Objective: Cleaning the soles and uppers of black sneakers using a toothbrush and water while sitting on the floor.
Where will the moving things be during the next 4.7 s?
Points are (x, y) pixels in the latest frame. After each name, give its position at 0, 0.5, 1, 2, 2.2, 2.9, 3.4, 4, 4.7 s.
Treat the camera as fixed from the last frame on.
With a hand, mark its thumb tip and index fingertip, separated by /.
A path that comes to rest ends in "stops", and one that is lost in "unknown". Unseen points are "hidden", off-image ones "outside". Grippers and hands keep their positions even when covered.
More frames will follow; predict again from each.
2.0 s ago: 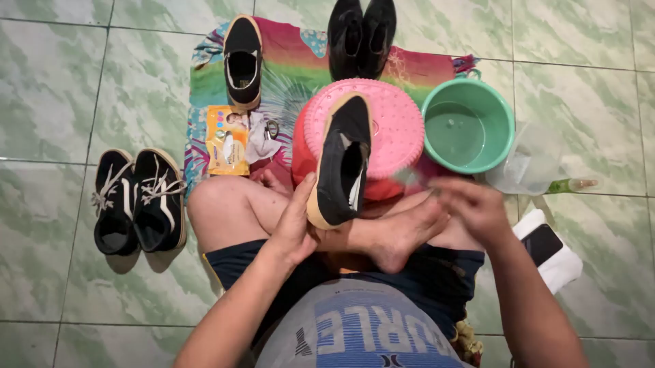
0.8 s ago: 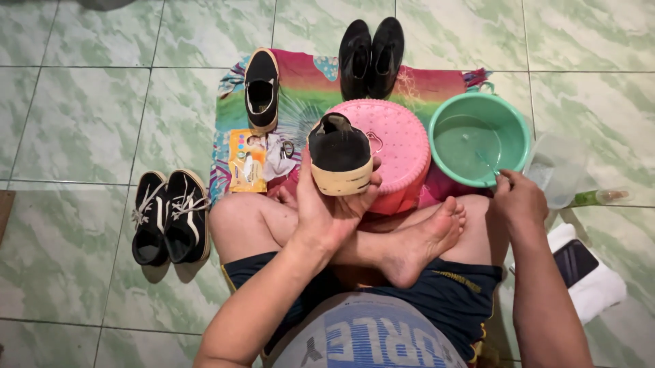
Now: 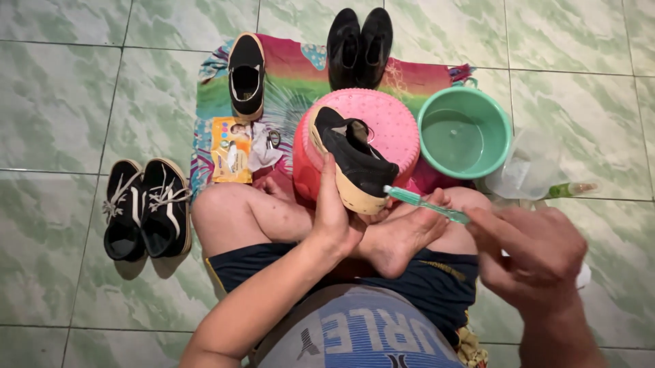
black slip-on sneaker: (352, 160) (352, 163) (348, 165) (324, 169) (325, 170) (326, 170) (323, 171) (325, 173) (329, 172)
green toothbrush: (426, 204) (405, 210) (374, 207) (355, 191) (345, 191) (355, 203) (361, 197) (332, 204) (370, 195)
left hand: (329, 154)/(379, 163) (329, 162)/(371, 164) (327, 168)/(367, 173) (287, 168)/(332, 181) (288, 170)/(330, 183) (291, 168)/(340, 177) (288, 166)/(335, 179) (293, 170)/(333, 185) (297, 171)/(338, 182)
right hand: (488, 221)/(470, 215) (452, 224)/(441, 215) (432, 227)/(407, 214) (380, 192)/(376, 182) (370, 195)/(365, 183) (384, 206)/(379, 196) (384, 200)/(377, 191) (362, 199)/(356, 191) (392, 199)/(387, 191)

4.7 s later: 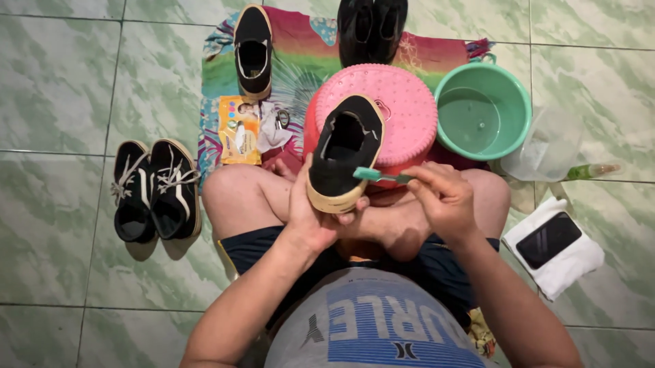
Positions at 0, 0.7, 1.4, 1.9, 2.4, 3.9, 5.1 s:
black slip-on sneaker: (345, 153) (355, 141) (370, 142) (371, 144) (375, 147) (353, 144) (371, 148)
green toothbrush: (387, 177) (400, 183) (398, 197) (405, 215) (414, 218) (401, 199) (380, 193)
left hand: (311, 152)/(354, 163) (325, 134)/(368, 148) (347, 145)/(382, 162) (348, 150)/(380, 164) (357, 157)/(383, 169) (327, 141)/(371, 158) (348, 152)/(385, 166)
right hand: (410, 181)/(405, 173) (421, 186)/(420, 177) (434, 202)/(432, 190) (454, 253)/(436, 231) (458, 251)/(443, 237) (443, 235)/(431, 219) (430, 236)/(409, 214)

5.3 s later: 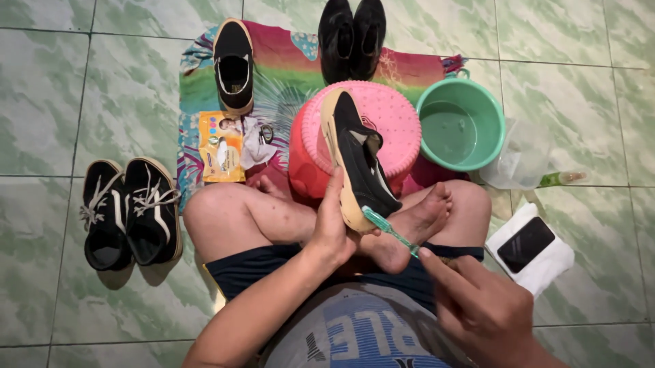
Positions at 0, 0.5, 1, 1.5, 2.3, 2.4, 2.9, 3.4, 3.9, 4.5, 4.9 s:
black slip-on sneaker: (358, 162) (359, 160) (354, 164) (353, 164) (334, 167) (336, 164) (334, 165) (333, 166) (340, 166) (346, 168) (347, 164)
green toothbrush: (393, 232) (391, 217) (390, 219) (360, 218) (364, 207) (342, 219) (341, 204) (356, 202) (358, 204) (383, 192) (376, 189)
left hand: (337, 169)/(372, 184) (338, 169)/(373, 183) (324, 166)/(370, 181) (322, 165)/(374, 181) (292, 161)/(337, 180) (294, 165)/(332, 183) (293, 167)/(331, 181) (291, 168)/(334, 181) (298, 166)/(342, 184) (313, 168)/(346, 180) (311, 169)/(343, 177)
right hand: (444, 275)/(423, 253) (438, 256)/(420, 237) (436, 256)/(423, 241) (404, 234)/(390, 233) (387, 204)/(381, 200) (370, 210)/(365, 208) (371, 197)/(370, 197) (383, 199)/(381, 200) (382, 197)/(378, 199) (401, 194)/(398, 193) (396, 190)/(390, 190)

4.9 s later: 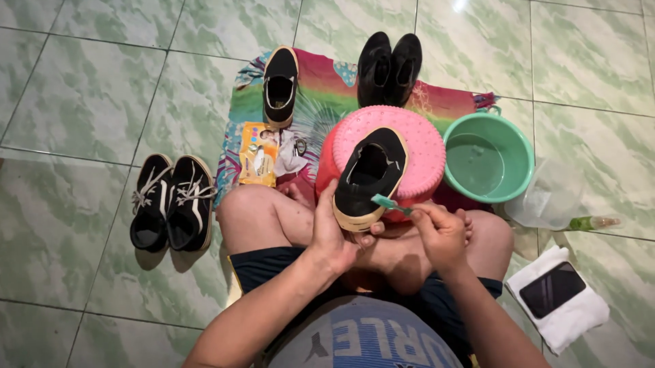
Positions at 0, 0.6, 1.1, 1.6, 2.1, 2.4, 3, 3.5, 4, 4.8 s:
black slip-on sneaker: (369, 179) (370, 180) (369, 184) (369, 188) (371, 183) (375, 180) (383, 178) (392, 180) (361, 182) (346, 185)
green toothbrush: (395, 206) (377, 215) (384, 221) (383, 228) (385, 223) (404, 218) (412, 229) (433, 238) (429, 228) (411, 223)
left hand: (336, 179)/(365, 190) (338, 176)/(368, 189) (334, 183)/(373, 196) (342, 181)/(369, 197) (346, 176)/(372, 195) (350, 181)/(378, 199) (369, 187)/(396, 193) (374, 178)/(406, 180) (381, 198)/(392, 193) (369, 195)/(379, 187)
right hand: (414, 209)/(408, 209) (403, 213)/(399, 212) (408, 221)/(406, 216) (407, 225)/(405, 224) (409, 223)/(410, 221) (426, 220)/(427, 217) (443, 239)/(441, 238) (460, 251)/(458, 248) (456, 237)/(459, 236) (438, 226)/(441, 227)

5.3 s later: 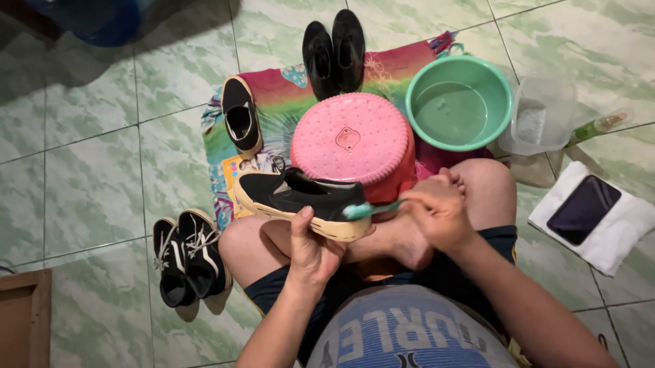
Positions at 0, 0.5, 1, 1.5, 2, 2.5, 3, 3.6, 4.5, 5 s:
black slip-on sneaker: (304, 203) (308, 205) (290, 201) (285, 201) (292, 197) (312, 188) (319, 190) (319, 190) (321, 190) (335, 187)
green toothbrush: (375, 210) (370, 209) (360, 217) (379, 204) (360, 218) (364, 208) (367, 198) (344, 208) (330, 230) (351, 229)
left hand: (312, 203)/(328, 188) (309, 205)/(329, 194) (303, 201)/(317, 187) (311, 203)/(320, 194) (315, 203)/(326, 195) (300, 187)/(330, 189) (295, 181)/(341, 187) (291, 187)/(344, 190) (287, 186)/(343, 194) (311, 188)/(349, 195)
right hand: (400, 199)/(398, 201) (396, 198)/(390, 196) (387, 209)/(389, 211) (408, 196)/(410, 198) (388, 209)/(389, 211) (393, 198)/(391, 197) (397, 192)/(394, 192) (375, 202)/(373, 206) (360, 218)/(367, 222) (384, 221)/(392, 221)

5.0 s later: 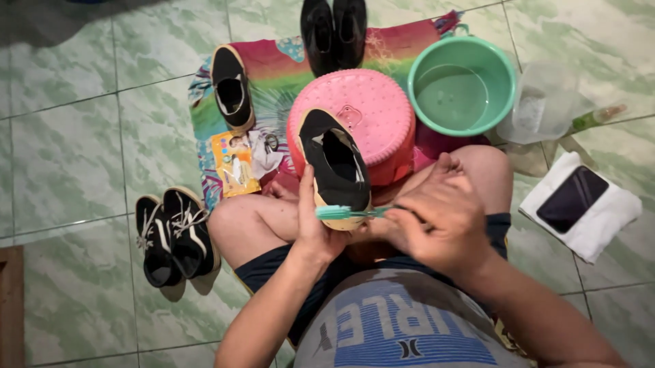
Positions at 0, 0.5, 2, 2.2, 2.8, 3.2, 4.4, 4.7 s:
black slip-on sneaker: (335, 169) (316, 171) (327, 161) (327, 161) (333, 156) (336, 159) (331, 160) (329, 157)
green toothbrush: (353, 213) (465, 115) (502, 116) (495, 131) (325, 188) (357, 190) (352, 190) (349, 188)
left hand: (311, 169)/(349, 178) (280, 182)/(321, 178) (293, 175)/(346, 166) (288, 177)/(348, 168) (294, 173)/(338, 177) (304, 170)/(342, 176) (300, 172)/(342, 176) (305, 168)/(341, 174)
right hand: (388, 206)/(396, 206) (475, 128)/(473, 115) (513, 133)/(514, 117) (506, 144)/(504, 135) (357, 183)/(351, 176) (392, 181)/(388, 178) (385, 177)/(382, 174) (381, 179)/(378, 177)

